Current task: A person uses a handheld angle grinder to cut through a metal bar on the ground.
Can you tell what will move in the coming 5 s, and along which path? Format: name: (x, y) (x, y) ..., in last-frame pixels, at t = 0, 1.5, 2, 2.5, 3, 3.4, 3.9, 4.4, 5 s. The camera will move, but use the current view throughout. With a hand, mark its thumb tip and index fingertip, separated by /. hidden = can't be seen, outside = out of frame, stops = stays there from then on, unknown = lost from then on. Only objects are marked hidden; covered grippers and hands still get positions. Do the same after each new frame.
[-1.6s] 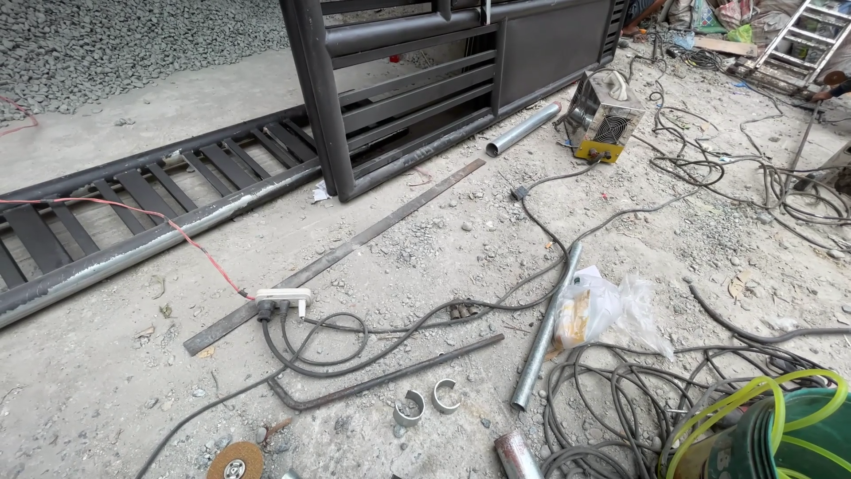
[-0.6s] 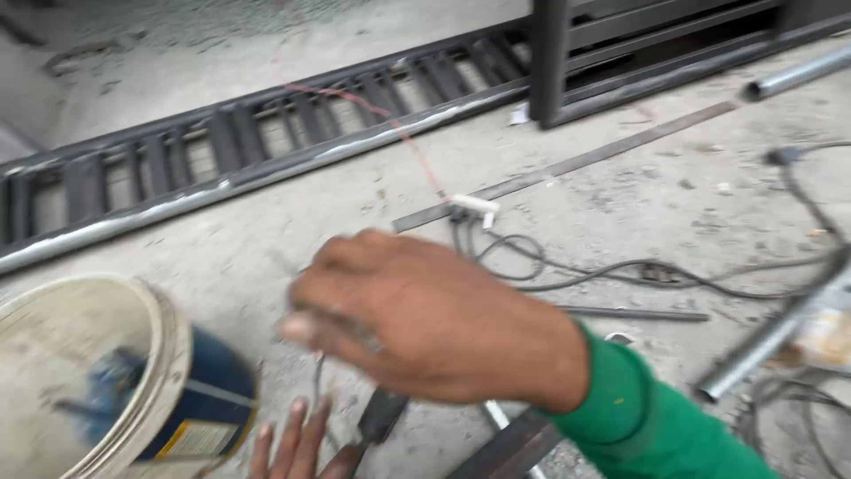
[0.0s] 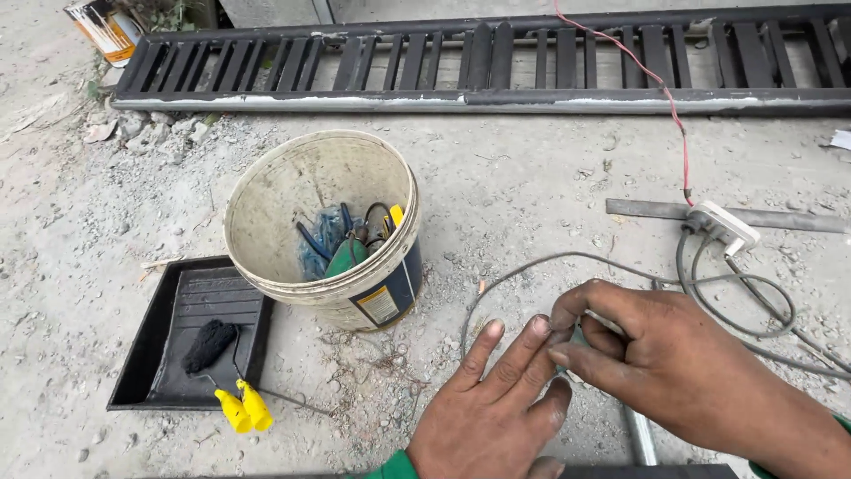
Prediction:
thin welding rod: hidden (561, 349) (539, 362) (540, 369) (536, 375) (535, 376) (540, 379) (540, 384) (688, 386)
left hand: (554, 467)/(562, 385) (479, 359)/(470, 333) (513, 369)/(506, 350) (526, 381)/(519, 370) (516, 378)/(510, 370) (514, 376)/(510, 371) (518, 371)/(513, 374) (522, 378)/(506, 397) (519, 368)/(514, 344)
right hand: (555, 356)/(557, 343) (567, 369)/(553, 365) (554, 389)/(533, 368) (541, 412)/(534, 361) (525, 409)/(563, 383) (523, 407)/(574, 388) (518, 402)/(572, 397) (511, 401)/(560, 400) (512, 383)/(553, 379)

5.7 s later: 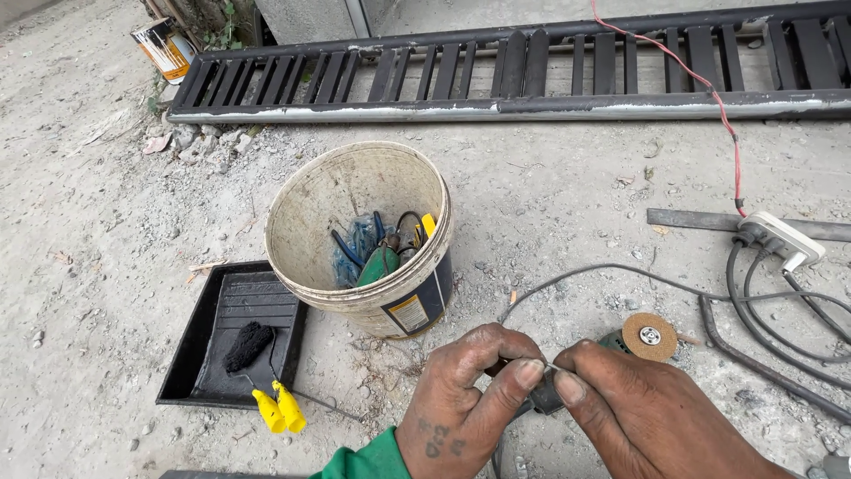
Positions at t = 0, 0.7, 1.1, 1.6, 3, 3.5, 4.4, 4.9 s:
thin welding rod: (556, 367) (550, 362) (554, 377) (571, 408) (557, 398) (580, 419) (554, 386) (566, 378)
left hand: (531, 365)/(537, 371) (527, 362)/(531, 364) (539, 374)/(541, 375) (549, 402)/(551, 391) (545, 402)/(547, 399) (560, 417)/(553, 424) (535, 371)/(533, 380) (488, 337)/(497, 373)
right hand: (559, 388)/(555, 389) (559, 387)/(544, 362) (560, 402)/(542, 377) (568, 419)/(572, 416) (561, 421)/(553, 400) (554, 425)/(584, 436) (535, 433)/(551, 404) (564, 397)/(539, 377)

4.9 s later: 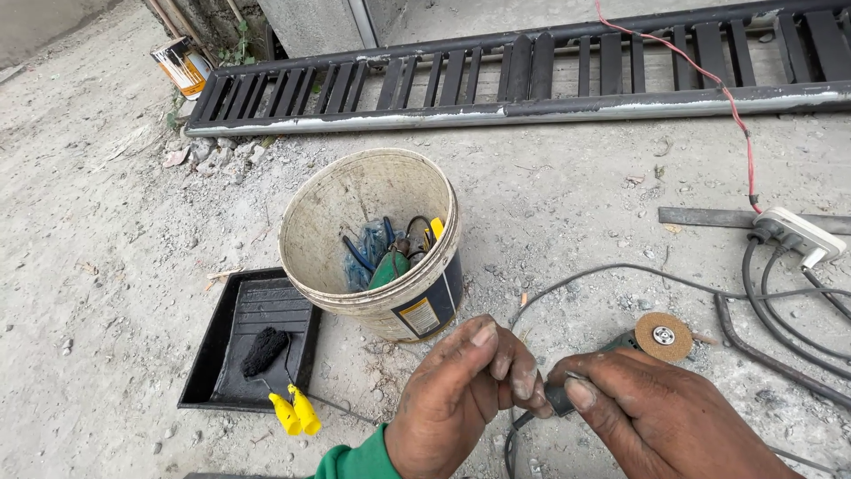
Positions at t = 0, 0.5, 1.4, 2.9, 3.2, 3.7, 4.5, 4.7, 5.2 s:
thin welding rod: (574, 377) (575, 417) (551, 372) (545, 407) (551, 403) (540, 391) (530, 388) (533, 386) (532, 402)
left hand: (494, 336)/(503, 372) (493, 342)/(493, 370) (526, 375)/(494, 349) (516, 385)/(498, 376) (535, 401)/(509, 375) (508, 381)/(472, 343) (515, 387)/(471, 376) (518, 388)/(475, 377) (517, 399)/(494, 355)
right hand: (572, 395)/(548, 377) (551, 428)/(534, 400) (565, 393)/(531, 371) (546, 431)/(525, 392) (535, 427)/(524, 369) (533, 412)/(555, 423) (521, 409)/(541, 444) (522, 407)/(540, 438) (534, 421)/(531, 404)

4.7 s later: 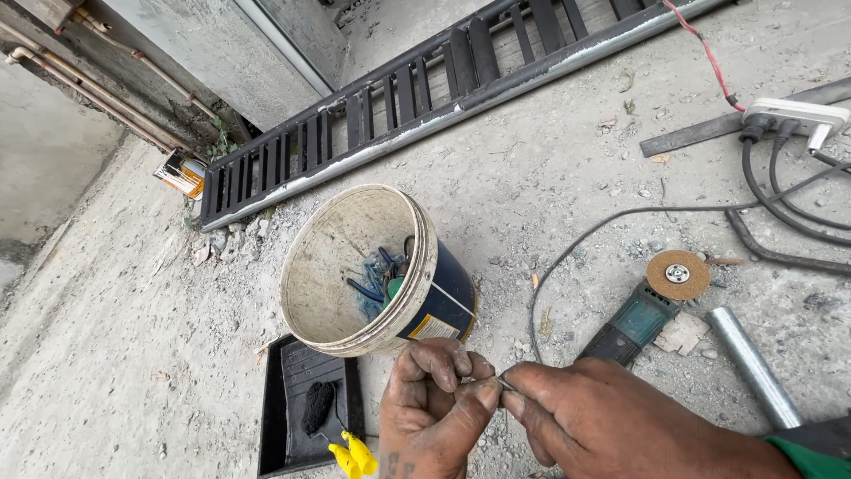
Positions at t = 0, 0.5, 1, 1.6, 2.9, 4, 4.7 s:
rusty angle iron bar: (814, 436) (814, 436) (814, 436) (814, 436) (814, 436) (814, 436) (672, 473)
thin welding rod: (507, 383) (520, 397) (513, 405) (512, 413) (510, 416) (520, 425) (492, 278)
left hand: (488, 390)/(441, 393) (473, 406)/(446, 368) (490, 409)/(450, 376) (473, 412)/(452, 375) (480, 420)/(471, 392) (496, 406)/(493, 385) outside/(547, 456)
right hand: (506, 406)/(534, 430) (522, 416)/(523, 397) (520, 425)/(526, 409) (519, 427)/(540, 421) (520, 433)/(548, 429) (529, 443)/(551, 429) (685, 332)/(641, 286)

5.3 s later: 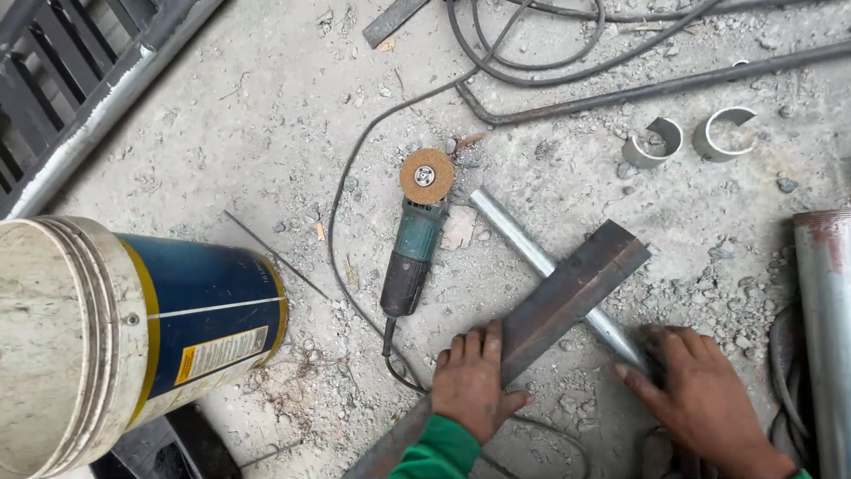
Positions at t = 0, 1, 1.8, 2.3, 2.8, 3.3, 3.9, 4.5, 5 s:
teal angle grinder: (416, 237) (412, 233) (373, 279) (662, 299) (731, 333) (731, 309) (691, 308) (745, 312) (757, 306)
rusty angle iron bar: (485, 362) (452, 374) (452, 374) (452, 374) (452, 374) (452, 374) (452, 374) (434, 403) (434, 421)
left hand: (527, 399)/(489, 324) (428, 286)/(387, 269) (397, 386)/(425, 363) unknown
right hand: (629, 362)/(650, 332) (614, 359)/(625, 316) (591, 362)/(595, 324) (641, 301)/(607, 305) (790, 264)/(750, 252) (701, 320)/(684, 287) (655, 329)/(663, 310) (722, 348)/(753, 304) (733, 349)/(760, 293)

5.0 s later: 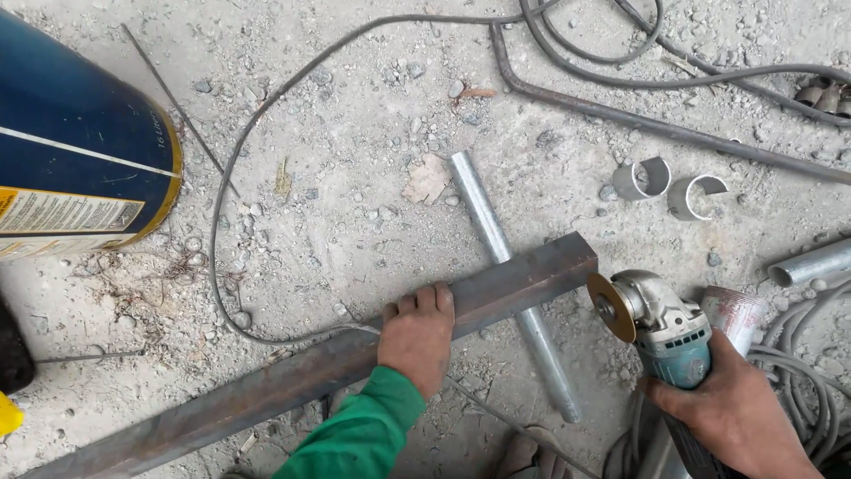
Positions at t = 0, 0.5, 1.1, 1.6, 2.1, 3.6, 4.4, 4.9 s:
teal angle grinder: (674, 357) (655, 337) (650, 333) hidden hidden (627, 317) (627, 310) (635, 323)
rusty angle iron bar: (319, 370) (306, 376) (298, 377) (341, 351) (274, 345) (286, 340) (277, 345) (274, 350)
left hand: (438, 328)/(438, 288) (432, 315)/(433, 288) (432, 334)/(434, 287) (442, 313)/(445, 286) (417, 301)/(427, 265) (404, 308)/(402, 266) (405, 307)/(402, 267) (437, 331)/(426, 270)
right hand: (647, 387)/(680, 347) (627, 366)/(663, 334) (628, 366)/(664, 336) unknown

